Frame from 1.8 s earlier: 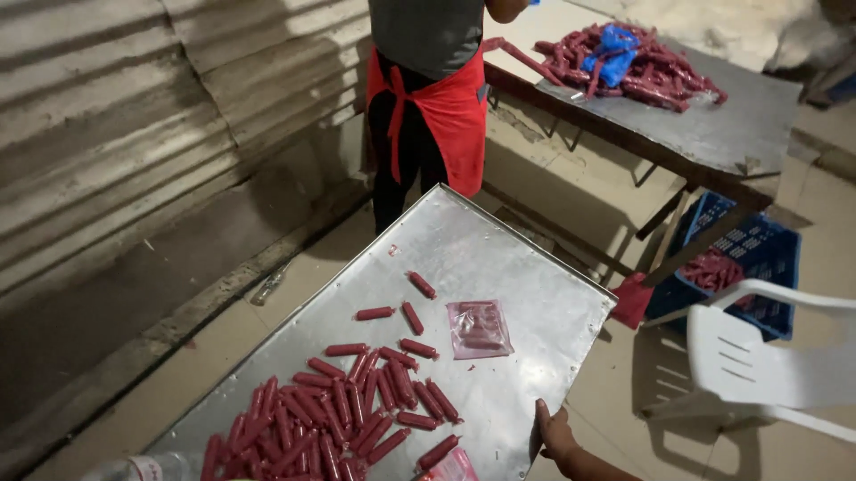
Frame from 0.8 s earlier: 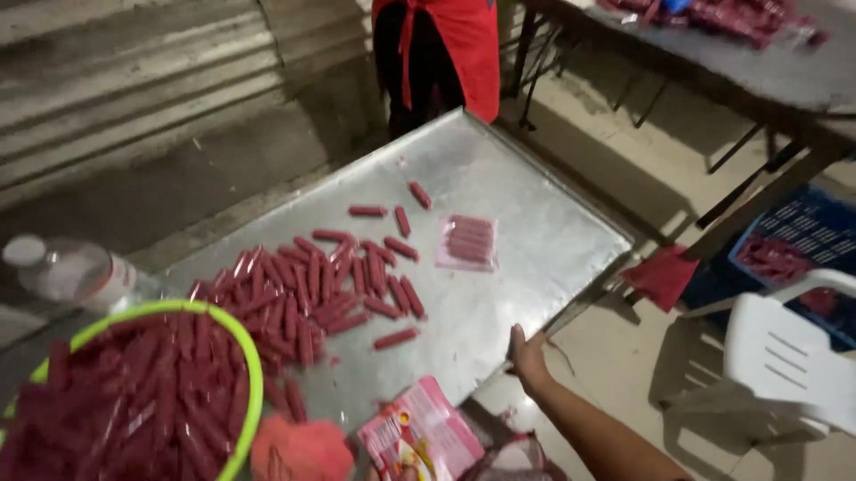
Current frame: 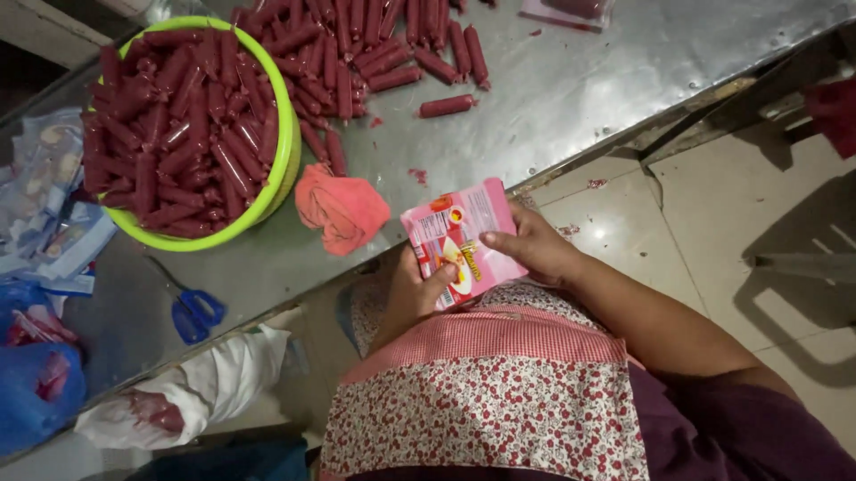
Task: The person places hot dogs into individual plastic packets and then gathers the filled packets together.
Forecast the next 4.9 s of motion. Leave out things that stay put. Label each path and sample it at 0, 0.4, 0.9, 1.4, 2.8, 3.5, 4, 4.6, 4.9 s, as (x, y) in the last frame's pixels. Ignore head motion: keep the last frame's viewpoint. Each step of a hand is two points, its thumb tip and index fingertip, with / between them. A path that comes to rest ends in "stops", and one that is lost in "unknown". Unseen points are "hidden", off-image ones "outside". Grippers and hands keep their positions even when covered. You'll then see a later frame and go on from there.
stack of pink plastic packets: (463, 242) (460, 236) (480, 242) (485, 209) (486, 180) (481, 190) (474, 176) (467, 186) (472, 188)
left hand: (465, 275)/(444, 249) (434, 240)/(411, 215) (474, 230)/(463, 197) (477, 186)/(471, 170) (467, 155)/(451, 119) (464, 158)/(452, 148) (449, 128)/(440, 137) (447, 154)/(431, 150) (447, 154)/(436, 153)
right hand: (475, 241)/(470, 216) (475, 225)/(470, 206) (485, 246)/(475, 223) (509, 214)/(497, 177) (506, 171)/(518, 150) (500, 173)/(509, 151) (505, 156)/(497, 143) (512, 139)/(492, 139) (517, 133)/(490, 137)

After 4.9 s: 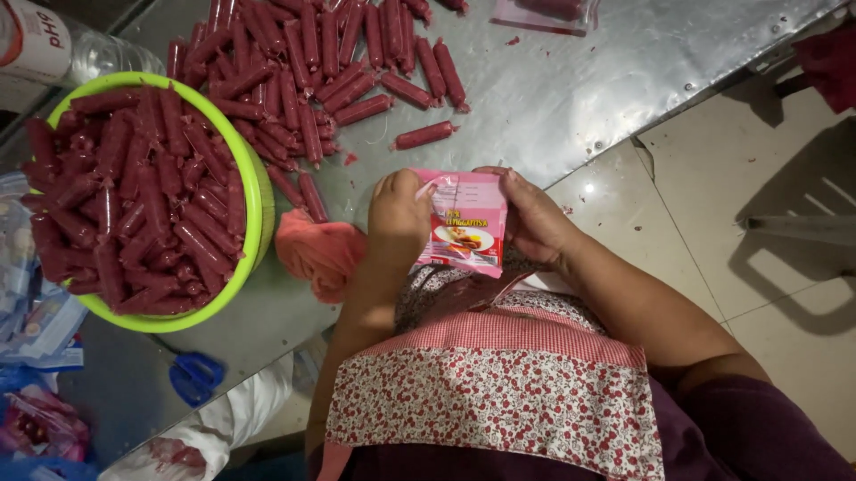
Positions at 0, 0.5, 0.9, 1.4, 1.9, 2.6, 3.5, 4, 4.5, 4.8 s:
stack of pink plastic packets: (461, 222) (448, 214) (448, 220) (456, 231) (446, 219) (440, 226) (441, 224) (447, 222) (453, 194) (549, 89)
pink and clear plastic packet: hidden hidden hidden hidden hidden hidden hidden (413, 213) (320, 214) (367, 191)
left hand: (431, 191)/(419, 192) (410, 176)/(403, 177) (425, 197)/(403, 186) (443, 215)/(423, 205) (413, 200)/(403, 199) (406, 213)/(390, 212) (395, 205)/(390, 204) (360, 203)/(363, 206) (277, 241)/(258, 234) (338, 230)/(326, 210)
right hand: (504, 169)/(474, 167) (490, 192)/(478, 163) (487, 191)/(479, 168) (482, 191)/(468, 166) (499, 252)/(469, 188) (480, 234)/(459, 198) (467, 225)/(449, 192) (468, 212)/(458, 181) (480, 192)/(475, 163) (578, 88)/(584, 66)

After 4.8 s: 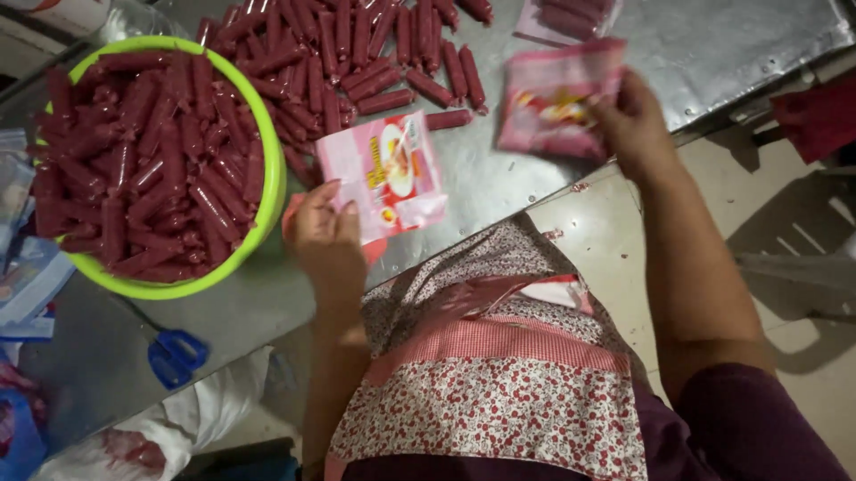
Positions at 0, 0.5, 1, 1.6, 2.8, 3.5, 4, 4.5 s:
stack of pink plastic packets: (559, 102) (583, 89) stops
pink and clear plastic packet: (383, 175) (425, 168) (461, 195) (463, 223) (515, 218) (560, 193) (540, 207) (523, 219)
handful of red hot dogs: hidden hidden hidden hidden hidden (439, 140) (400, 94) (396, 87)
left hand: (350, 210)/(340, 188) (392, 202)/(355, 164) (452, 232)/(445, 198) (457, 225)/(442, 187) (506, 226)/(500, 222) (438, 153)/(433, 139) (393, 106)/(387, 82) (391, 104)/(391, 76)
right hand: (587, 103)/(593, 84) (495, 181)/(502, 146) (460, 231)/(462, 201) (487, 217)/(473, 203) (527, 212)/(526, 205) (596, 177)/(601, 156) (573, 194)/(572, 177) (553, 200)/(547, 189)

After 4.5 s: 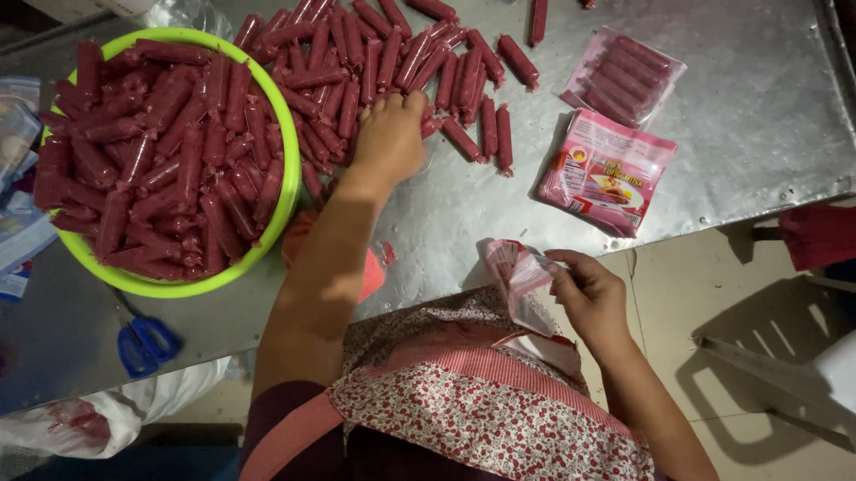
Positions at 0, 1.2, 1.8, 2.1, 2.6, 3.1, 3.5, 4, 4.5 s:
pink and clear plastic packet: (522, 281) (479, 218) (473, 226) (471, 220) (480, 185) (467, 216) (463, 217) (449, 228) (436, 208)
handful of red hot dogs: (425, 123) (437, 256) (447, 244) (446, 230) (465, 191) (465, 216) (463, 220) (449, 232) (435, 212)
left hand: (417, 139)/(423, 112) (450, 258)/(460, 235) (452, 268)/(464, 230) (457, 256)/(461, 225) (470, 217)/(468, 185) (451, 225)/(456, 195) (436, 228)/(439, 213) (421, 240)/(439, 216) (386, 242)/(401, 204)
right hand: (554, 270)/(551, 256) (481, 194)/(469, 178) (474, 196)/(468, 188) (474, 193)/(468, 184) (480, 176)/(472, 165) (475, 183)/(467, 176) (471, 189)/(462, 180) (507, 205)/(507, 151) (451, 240)/(443, 198)

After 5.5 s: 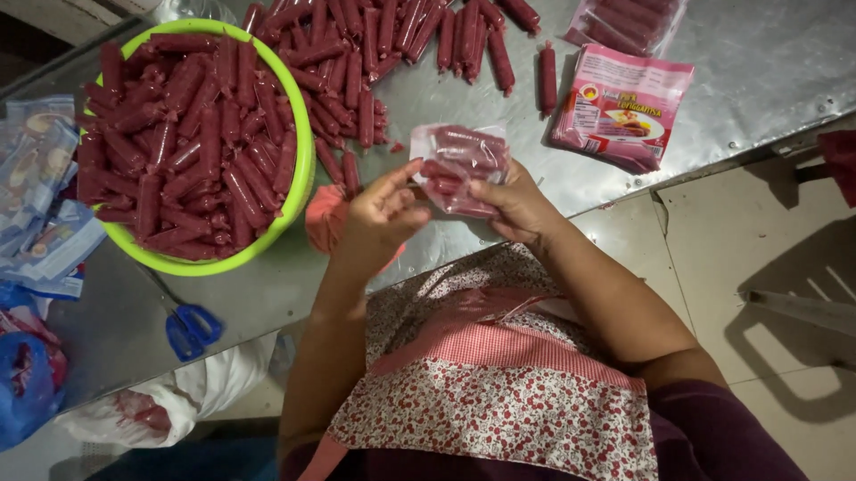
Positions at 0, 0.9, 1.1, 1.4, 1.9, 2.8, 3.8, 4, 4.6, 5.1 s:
stack of pink plastic packets: (622, 107) (622, 107) (622, 107) (622, 107) (622, 107) (622, 107) (622, 107) (622, 107) (601, 133) (607, 151)
pink and clear plastic packet: (460, 170) (444, 184) (441, 198) (438, 214) (432, 161) outside stops
handful of red hot dogs: (463, 170) (448, 186) (446, 201) (439, 217) (429, 157) outside stops
left hand: (437, 214)/(425, 157) (408, 204)/(386, 182) (430, 202)/(385, 172) (422, 202)/(421, 208) (422, 140)/(421, 142) outside (562, 175)/(547, 189) (554, 182)/(542, 196) (553, 160)/(550, 140) (601, 109)/(595, 86)
right hand: (462, 185)/(457, 156) (487, 159)/(443, 147) (476, 172)/(437, 162) (468, 193)/(442, 172) (539, 185)/(539, 166) (523, 195)/(524, 179) (627, 87)/(634, 81) (629, 92)/(652, 68) (637, 93)/(646, 91) (635, 98)/(642, 101)

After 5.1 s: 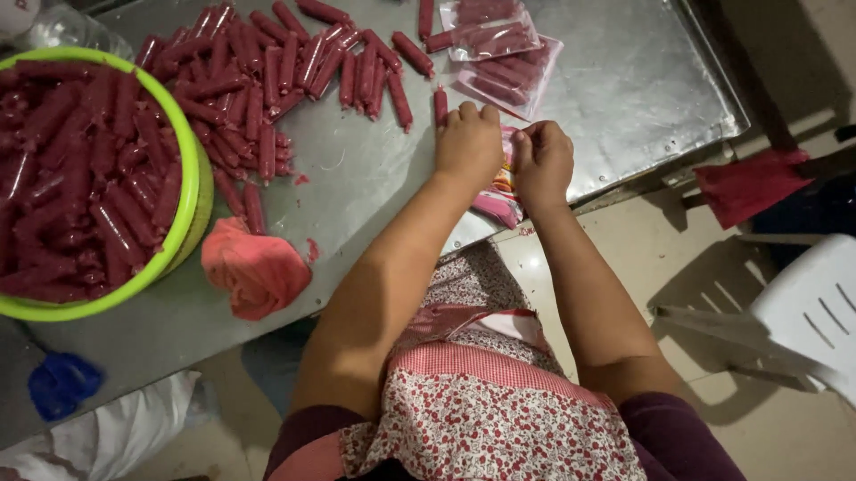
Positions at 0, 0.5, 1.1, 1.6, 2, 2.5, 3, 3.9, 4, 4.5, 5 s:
stack of pink plastic packets: (500, 180) (496, 169) (499, 169) (498, 168) (498, 172) (497, 164) (490, 149) stops
pink and clear plastic packet: hidden hidden (507, 150) (504, 144) (524, 122) (599, 105) (444, 170) (456, 258) (454, 263) (469, 264) (498, 232)
handful of red hot dogs: hidden hidden hidden hidden hidden hidden (364, 85) (359, 46) (362, 45) (357, 51) (411, 57)
left hand: (494, 143)/(486, 122) (467, 122)/(473, 119) (461, 130)/(469, 123) (455, 134)/(472, 118) (455, 131)/(473, 112) (472, 122)/(470, 105) (466, 225)/(444, 193) (391, 90)/(361, 54) (389, 79)/(362, 47) (373, 89)/(357, 58) (399, 82)/(398, 52)
right hand: (518, 134)/(524, 136) (522, 130)/(527, 134) (541, 126)/(543, 123) (520, 125)/(522, 125) (571, 107)/(575, 113) (609, 138)/(622, 113) (448, 188)/(464, 188) (477, 228)/(473, 222) (472, 232)/(471, 230) (487, 230)/(478, 225) (529, 203)/(524, 196)

